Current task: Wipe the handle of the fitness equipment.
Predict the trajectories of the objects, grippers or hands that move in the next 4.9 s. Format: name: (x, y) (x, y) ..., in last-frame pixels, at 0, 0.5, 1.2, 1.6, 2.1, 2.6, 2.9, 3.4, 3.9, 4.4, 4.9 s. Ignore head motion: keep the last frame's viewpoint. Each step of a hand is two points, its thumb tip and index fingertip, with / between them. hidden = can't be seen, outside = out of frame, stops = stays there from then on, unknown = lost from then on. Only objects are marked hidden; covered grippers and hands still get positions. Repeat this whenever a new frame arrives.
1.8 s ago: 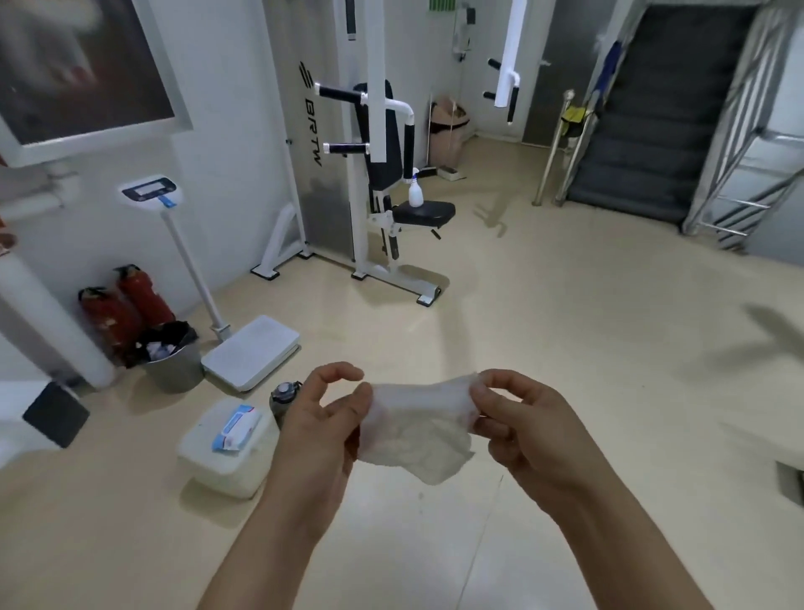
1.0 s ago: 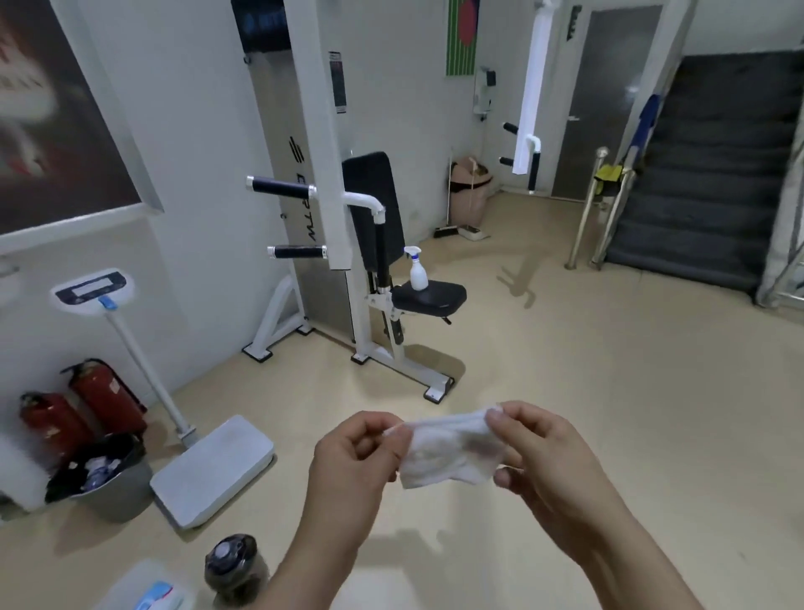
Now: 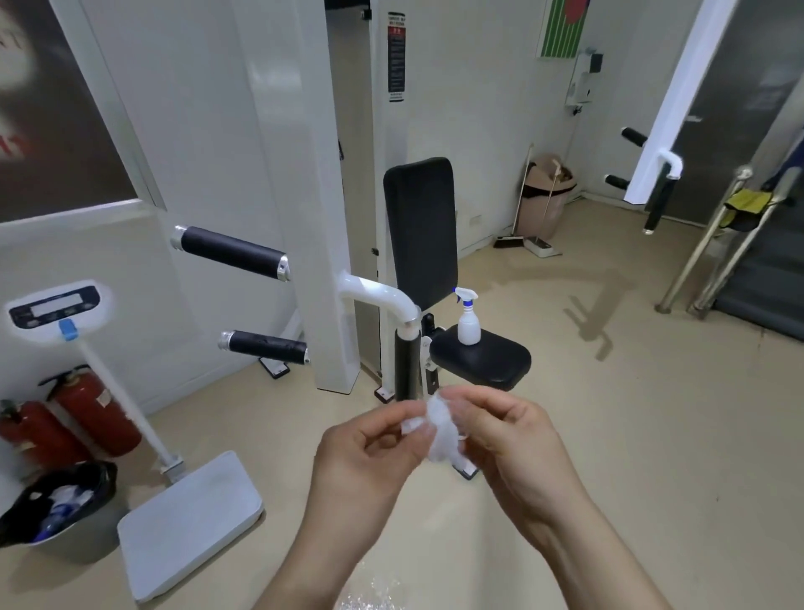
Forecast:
white wet wipe: (438, 428) (439, 361) (420, 339) (423, 353) (422, 348) (416, 341) (420, 349) (420, 348) (417, 336) (417, 343) (421, 341)
left hand: (432, 428)/(435, 411) (422, 367)/(434, 364) (411, 338)/(413, 336) (408, 347)/(407, 344) (411, 342)/(410, 340) (412, 344)/(407, 329) (424, 334)/(413, 322) (410, 348)/(423, 341) (422, 329)/(415, 321) (424, 333)/(421, 323) (424, 322)/(420, 329)
right hand: (444, 409)/(434, 400) (440, 350)/(437, 347) (419, 338)/(423, 329) (421, 341)/(431, 334) (417, 347)/(411, 321) (417, 333)/(410, 319) (415, 352)/(419, 349) (422, 336)/(418, 322) (425, 323)/(428, 309) (420, 317)/(406, 313) (428, 323)/(414, 304)

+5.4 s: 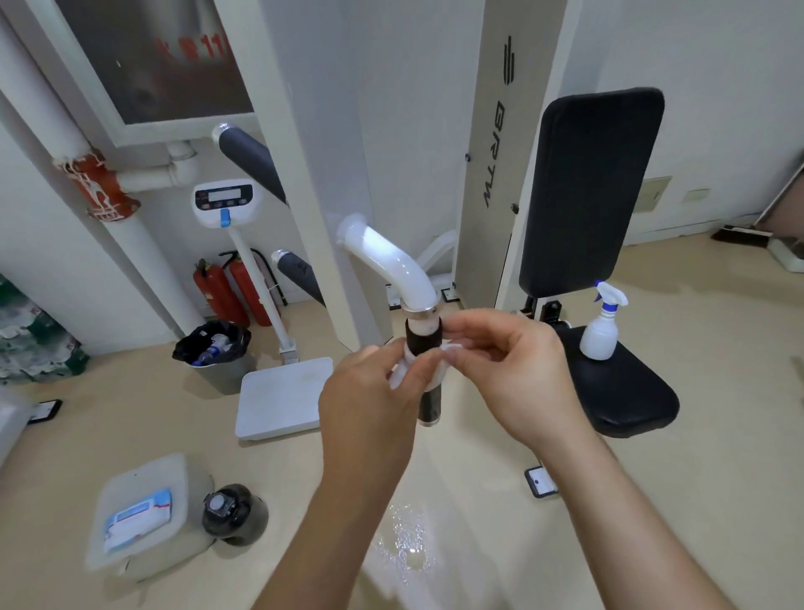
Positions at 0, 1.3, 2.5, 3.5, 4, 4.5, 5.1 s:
white wet wipe: (427, 366) (424, 373) (398, 379) (410, 390) (423, 377) (408, 391) (426, 396)
left hand: (442, 343)/(426, 361) (393, 359)/(397, 347) (391, 403)/(395, 363) (392, 386)/(411, 373) (419, 379)/(412, 379) (392, 398)/(390, 404) (382, 416)/(373, 379)
right hand: (447, 349)/(434, 323) (428, 367)/(418, 338) (395, 376)/(401, 377) (421, 365)/(419, 349) (419, 382)/(412, 351) (434, 373)/(425, 365) (437, 391)/(424, 364)

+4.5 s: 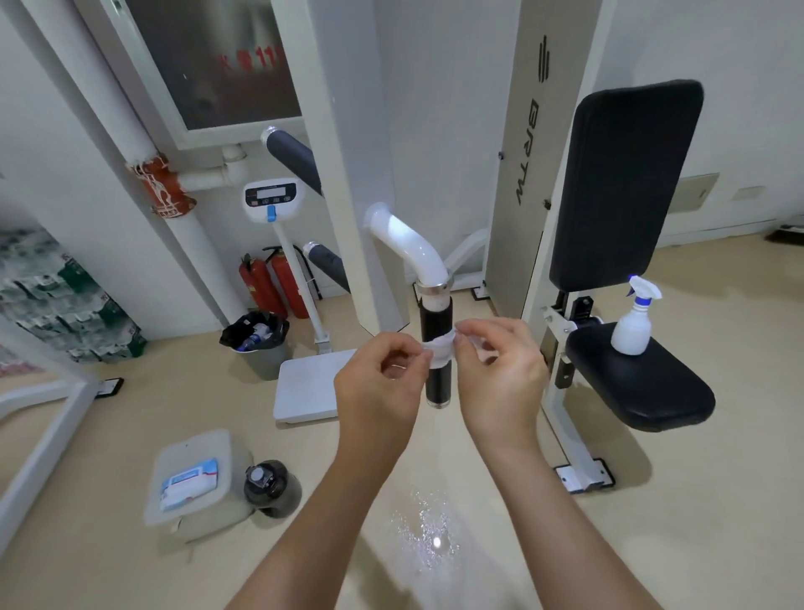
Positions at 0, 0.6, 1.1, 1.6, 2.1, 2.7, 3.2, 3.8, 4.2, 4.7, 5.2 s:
white wet wipe: (440, 348) (455, 350) (452, 349) (440, 354) (441, 347) (445, 366) (448, 353) (455, 346) (444, 365) (433, 380) (440, 373)
left hand: (425, 353)/(424, 356) (417, 364)/(410, 333) (434, 330)/(438, 308) (398, 386)/(426, 333) (448, 345)/(434, 336) (454, 351)/(447, 366) (468, 337)/(453, 345) (445, 358)/(451, 353) (439, 371)/(451, 367) (434, 390)/(432, 377) (433, 375)/(438, 371)
right hand: (462, 335)/(455, 327) (465, 345)/(454, 323) (460, 347)/(456, 336) (436, 348)/(457, 358) (458, 339)/(449, 321) (462, 341)/(448, 324) (475, 351)/(452, 326) (466, 350)/(462, 358) (455, 353)/(446, 350) (426, 373)/(436, 356) (439, 369)/(441, 350)

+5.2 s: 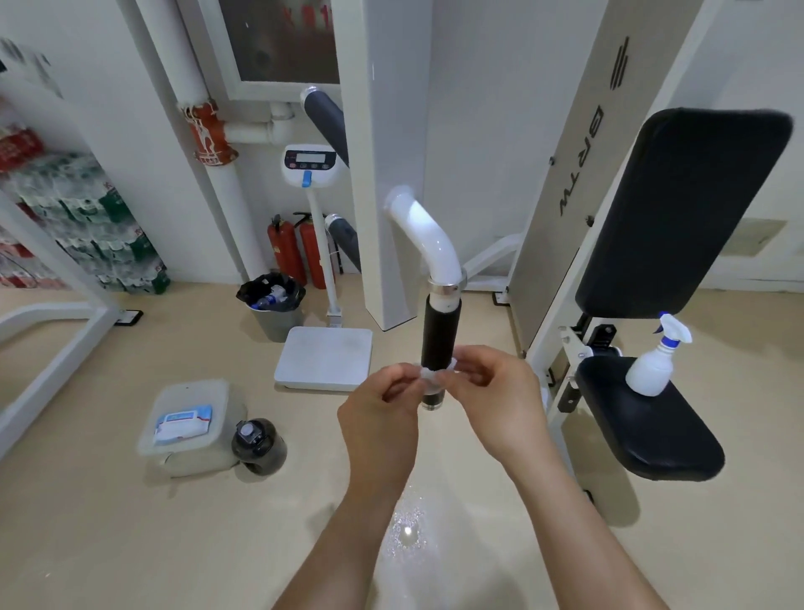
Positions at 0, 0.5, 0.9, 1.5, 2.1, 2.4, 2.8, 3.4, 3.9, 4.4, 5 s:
white wet wipe: (435, 376) (461, 374) (434, 375) (436, 374) (416, 395) (428, 402) (462, 406) (440, 409) (438, 409) (435, 408) (404, 392)
left hand: (427, 377)/(433, 374) (462, 369)/(455, 343) (458, 360)/(458, 370) (439, 370)/(435, 344) (429, 384)/(426, 390) (419, 413)/(436, 399) (407, 418)/(425, 388) (420, 410)/(445, 386) (413, 427)/(438, 376) (427, 423)/(423, 407) (410, 384)/(399, 431)
right hand: (434, 372)/(441, 352) (469, 342)/(466, 342) (454, 350)/(449, 353) (435, 361)/(431, 344) (454, 353)/(452, 332) (446, 378)/(455, 383) (456, 406)/(455, 396) (433, 411)/(422, 403) (431, 422)/(422, 404) (434, 417)/(430, 416) (443, 393)/(428, 371)

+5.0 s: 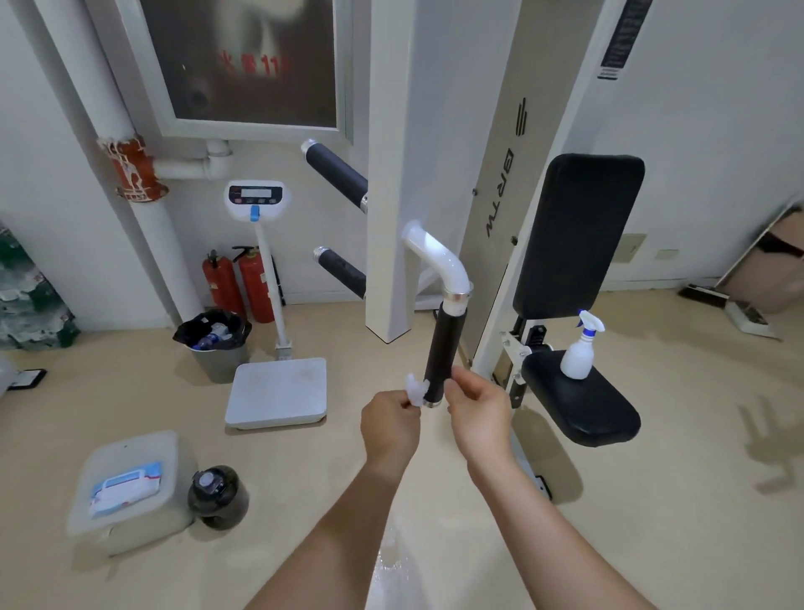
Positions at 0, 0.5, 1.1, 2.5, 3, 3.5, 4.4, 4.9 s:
white wet wipe: (416, 389) (405, 377) (245, 350) (252, 231) (352, 176) (346, 170) (363, 189) (367, 193)
left hand: (418, 382)/(417, 421) (395, 385)/(398, 406) (231, 341)/(213, 370) (270, 214)/(273, 211) (310, 157)/(329, 139) (316, 162)/(347, 155) (366, 170)/(350, 187) (380, 162)/(361, 186)
right hand: (452, 382)/(437, 366) (411, 380)/(412, 367) (270, 343)/(268, 324) (273, 223)/(263, 202) (353, 197)/(349, 183) (355, 157)/(353, 177) (366, 208)/(384, 190) (359, 203)/(391, 187)

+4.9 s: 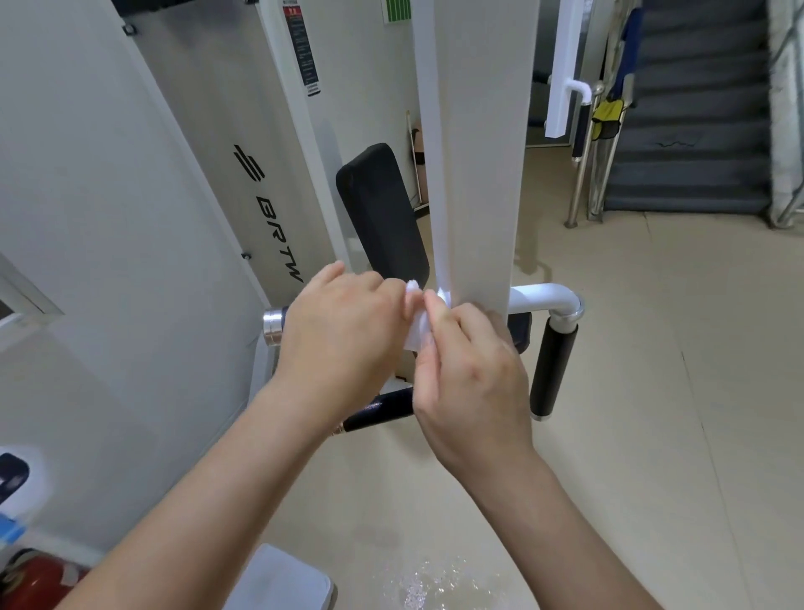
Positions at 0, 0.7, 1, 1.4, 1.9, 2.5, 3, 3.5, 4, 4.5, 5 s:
white wet wipe: (417, 319) (418, 311) (420, 298) (396, 318) (358, 303) (312, 309) (284, 325) (306, 324) (260, 359) (291, 347) (313, 376)
left hand: (409, 275)/(385, 320) (399, 317)/(384, 301) (393, 309)/(397, 294) (322, 327)/(325, 298) (296, 341)/(297, 309) (288, 346)/(288, 300) (262, 336)/(284, 294) (306, 326)/(292, 300) (252, 335)/(246, 305) (270, 331)/(272, 309) (287, 359)/(309, 377)
right hand: (437, 335)/(435, 290) (459, 336)/(442, 316) (427, 337)/(424, 290) (378, 317)/(406, 322) (372, 314)/(368, 327) (337, 312)/(318, 306) (311, 367)/(270, 315) (382, 370)/(355, 306) (380, 369)/(366, 309) (366, 377)/(356, 319) (368, 390)/(351, 316)

